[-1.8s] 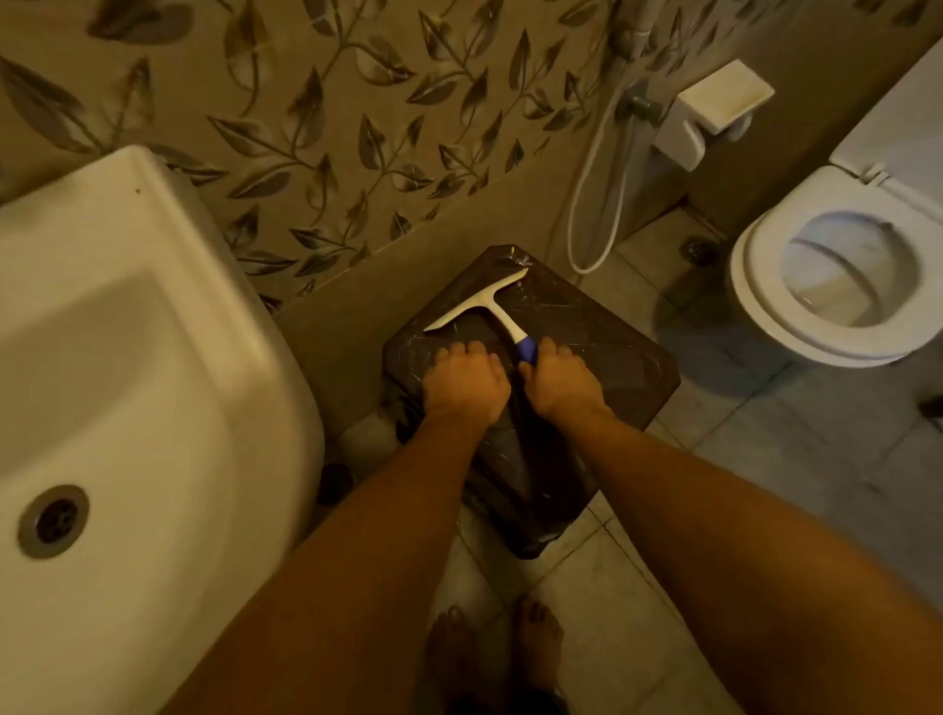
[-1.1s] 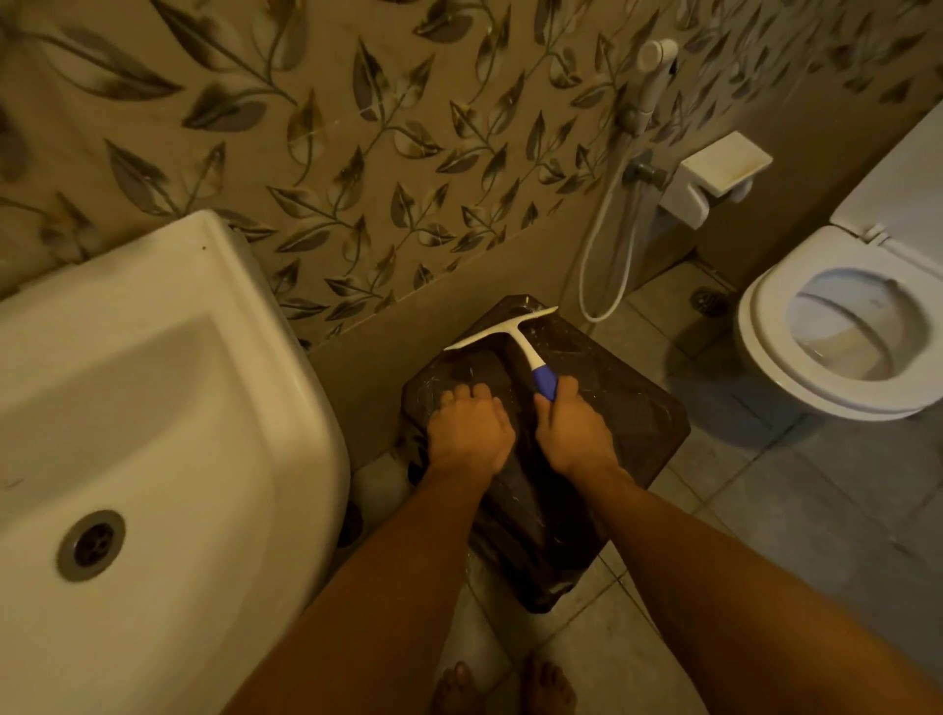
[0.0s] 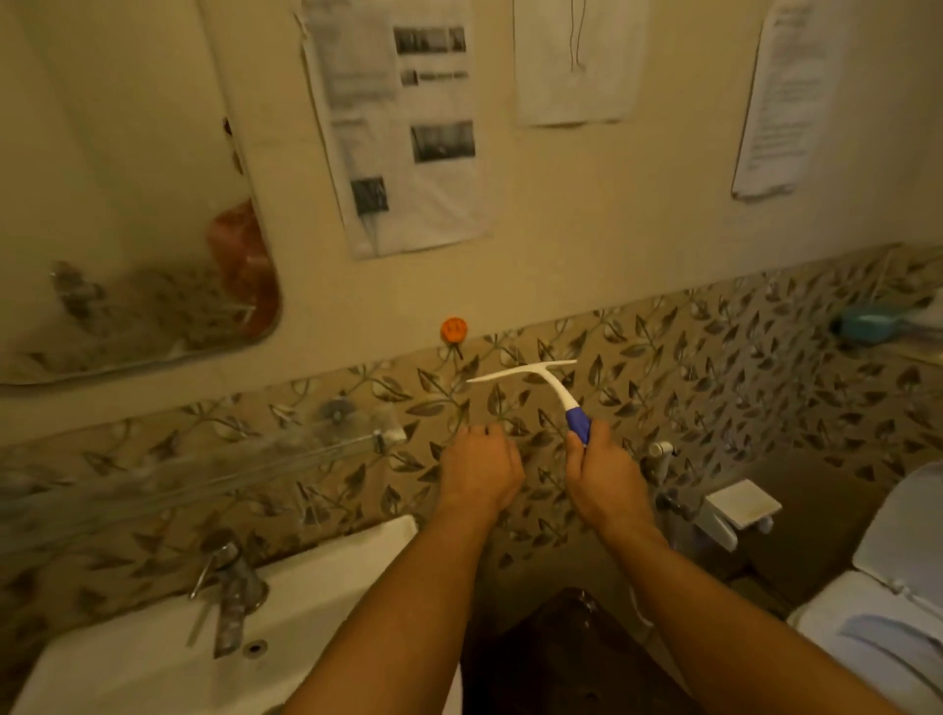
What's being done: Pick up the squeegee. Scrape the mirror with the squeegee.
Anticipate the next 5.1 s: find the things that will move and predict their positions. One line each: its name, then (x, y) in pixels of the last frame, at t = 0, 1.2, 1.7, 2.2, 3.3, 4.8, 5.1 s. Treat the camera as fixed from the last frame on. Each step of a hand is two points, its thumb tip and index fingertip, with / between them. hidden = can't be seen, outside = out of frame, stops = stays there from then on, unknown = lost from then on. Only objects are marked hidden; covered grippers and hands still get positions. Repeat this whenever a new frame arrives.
white squeegee with blue handle: (560, 389) outside outside outside outside outside outside
left hand: (507, 436)/(495, 440) outside outside outside outside outside outside
right hand: (570, 436)/(584, 436) outside outside outside (29, 1)/outside outside outside

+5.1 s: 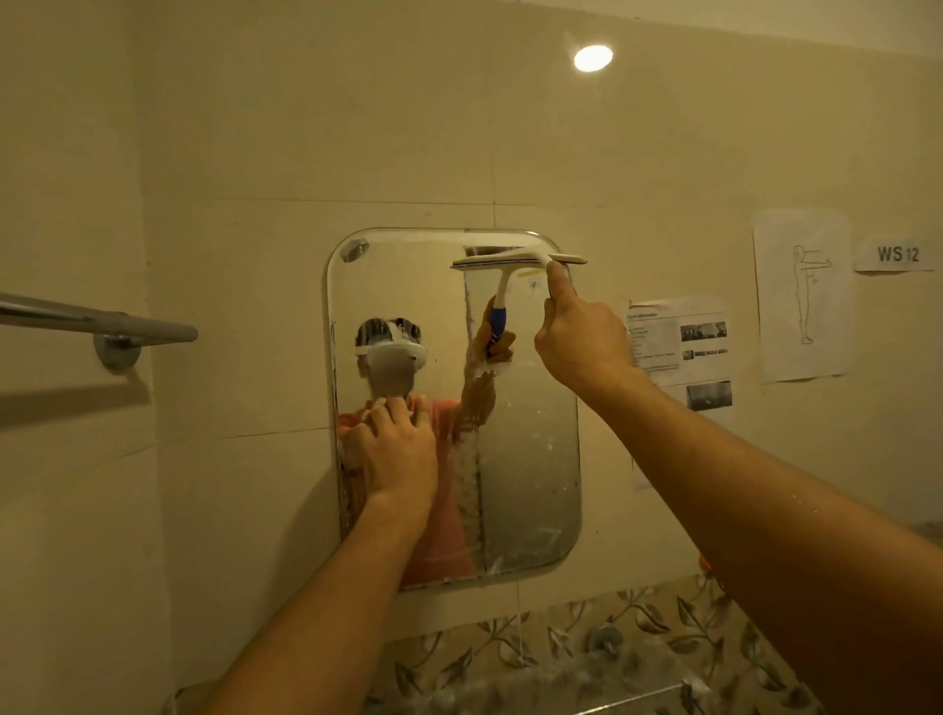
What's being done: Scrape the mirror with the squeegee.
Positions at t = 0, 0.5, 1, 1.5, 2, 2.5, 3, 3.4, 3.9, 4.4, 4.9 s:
white squeegee with blue handle: (550, 265) (563, 353) (580, 354) (499, 234) (496, 294) (501, 382) (493, 315) (434, 231) (439, 286) (444, 366) (426, 290)
left hand: (418, 451)/(415, 393) (424, 453)/(414, 397) (427, 450)/(416, 392) (431, 450)/(414, 396) (432, 455)/(418, 393) (408, 480)/(415, 402) (404, 475)/(411, 407) (393, 469)/(410, 403) (398, 484)/(406, 422) (409, 492)/(375, 434) (381, 510)/(368, 436)
right hand: (549, 311)/(559, 250) (563, 402)/(575, 347) (584, 399)/(593, 345) (500, 283)/(509, 217) (504, 353)/(512, 284) (512, 455)/(520, 374) (495, 363)/(508, 304) (439, 287)/(441, 216) (436, 355)/(448, 276) (441, 447)/(456, 367) (428, 322)/(430, 275)

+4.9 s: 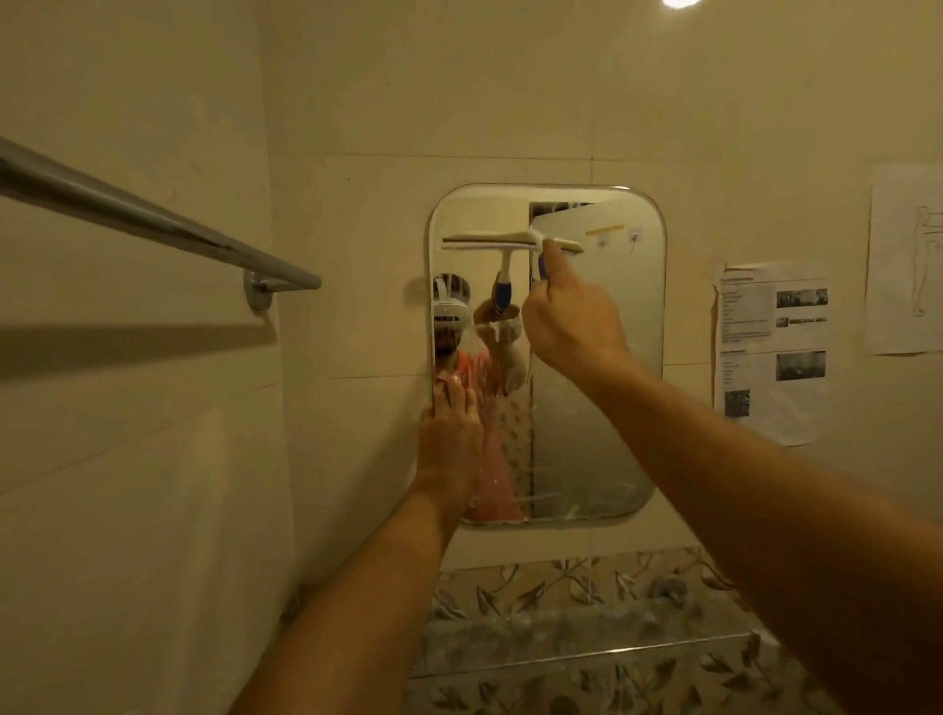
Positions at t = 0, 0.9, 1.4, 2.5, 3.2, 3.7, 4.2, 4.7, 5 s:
white squeegee with blue handle: (542, 245) (491, 249) (486, 321) (507, 230) (498, 358) (484, 188) (478, 200) (471, 296) (469, 338)
left hand: (473, 451)/(463, 384) (471, 460)/(464, 385) (475, 423)/(463, 385) (469, 458)/(463, 383) (501, 428)/(490, 394) (475, 461)/(464, 384) (471, 467)/(466, 385) (477, 427)/(463, 388) (496, 419)/(469, 371)
right hand: (544, 276)/(545, 230) (493, 315)/(501, 242) (480, 386)/(495, 320) (499, 295)/(513, 220) (474, 419)/(494, 354) (492, 258)/(500, 177) (478, 279)/(492, 198) (466, 373)/(484, 299) (477, 406)/(493, 338)

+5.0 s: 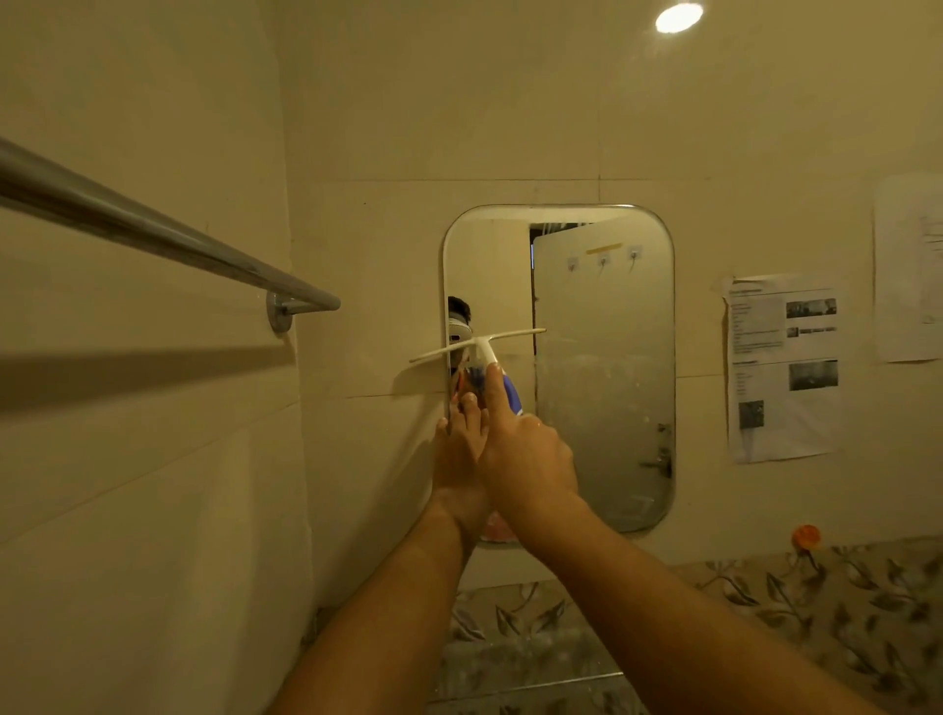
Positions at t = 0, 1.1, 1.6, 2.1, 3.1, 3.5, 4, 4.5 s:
white squeegee with blue handle: (488, 355) (515, 252) (509, 362) (555, 235) (566, 374) (600, 251) (609, 229) (626, 348)
left hand: (514, 434)/(486, 388) (492, 493)/(482, 402) (508, 450)/(500, 402) (502, 485)/(482, 399) (517, 486)/(485, 398) (530, 477)/(521, 391) stops
right hand: (498, 422)/(511, 355) (517, 311)/(522, 238) (493, 412)/(510, 357) (556, 278)/(563, 216) (565, 439)/(573, 365) (610, 285)/(608, 235) (612, 284)/(615, 217) (625, 417)/(637, 344)

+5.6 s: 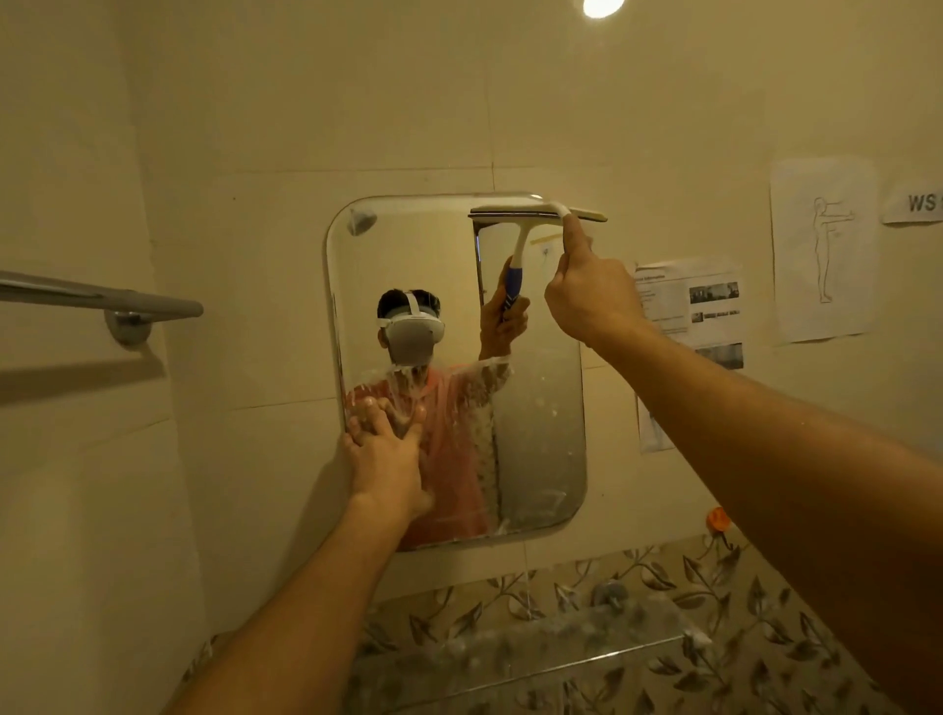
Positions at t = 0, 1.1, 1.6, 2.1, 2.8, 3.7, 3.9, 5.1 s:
white squeegee with blue handle: (564, 214) (593, 248) (578, 222) (585, 338) (572, 301) (520, 333) (515, 387) (409, 198)
left hand: (436, 489)/(419, 400) (441, 488)/(419, 401) (439, 485)/(419, 402) (442, 490)/(419, 402) (442, 490)/(418, 401) (438, 494)/(416, 406) (435, 496)/(418, 406) (424, 508)/(411, 413)
right hand: (568, 266)/(571, 206) (596, 285)/(600, 239) (576, 275)/(589, 215) (576, 391)/(597, 341) (565, 350)/(586, 299) (518, 404)/(534, 332) (510, 463)/(530, 390) (417, 272)/(419, 191)

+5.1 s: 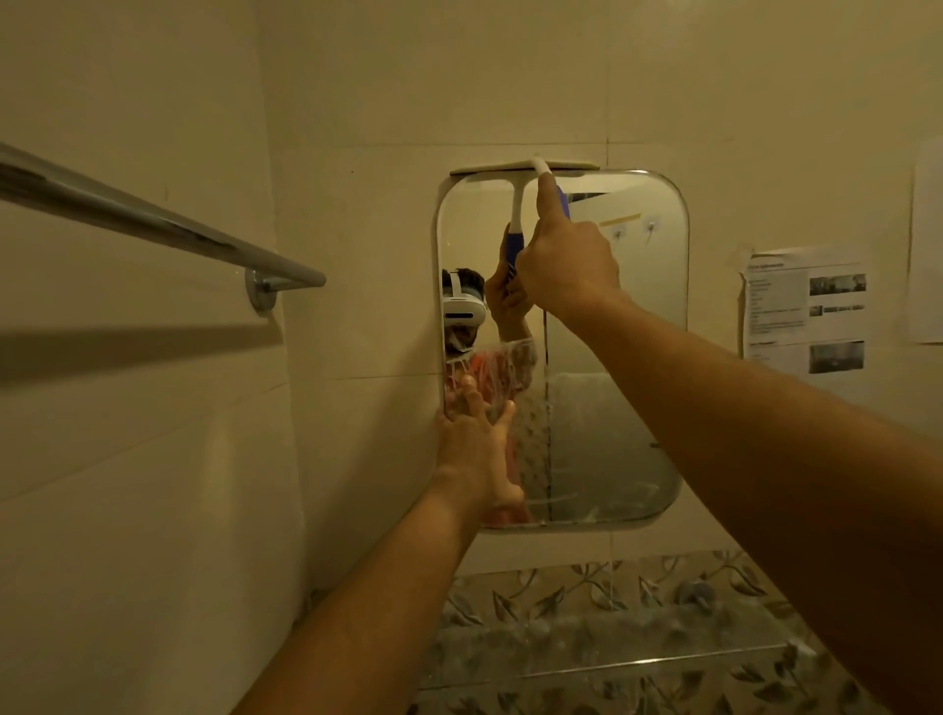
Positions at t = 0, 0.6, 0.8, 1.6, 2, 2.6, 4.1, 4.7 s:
white squeegee with blue handle: (544, 172) (545, 189) (546, 230) (553, 398) (533, 262) (498, 330) (523, 252) (527, 416)
left hand: (524, 488)/(512, 393) (528, 487)/(512, 393) (527, 490)/(509, 394) (533, 521)/(496, 410) (515, 530)/(484, 439) (515, 531)/(484, 437) (516, 548)/(480, 449) (525, 533)/(486, 443)
right hand: (543, 249)/(553, 165) (537, 273)/(553, 184) (543, 305)/(559, 223) (527, 483)/(566, 406) (522, 327)/(545, 257) (512, 413)/(514, 336) (523, 324)/(533, 243) (500, 486)/(533, 412)

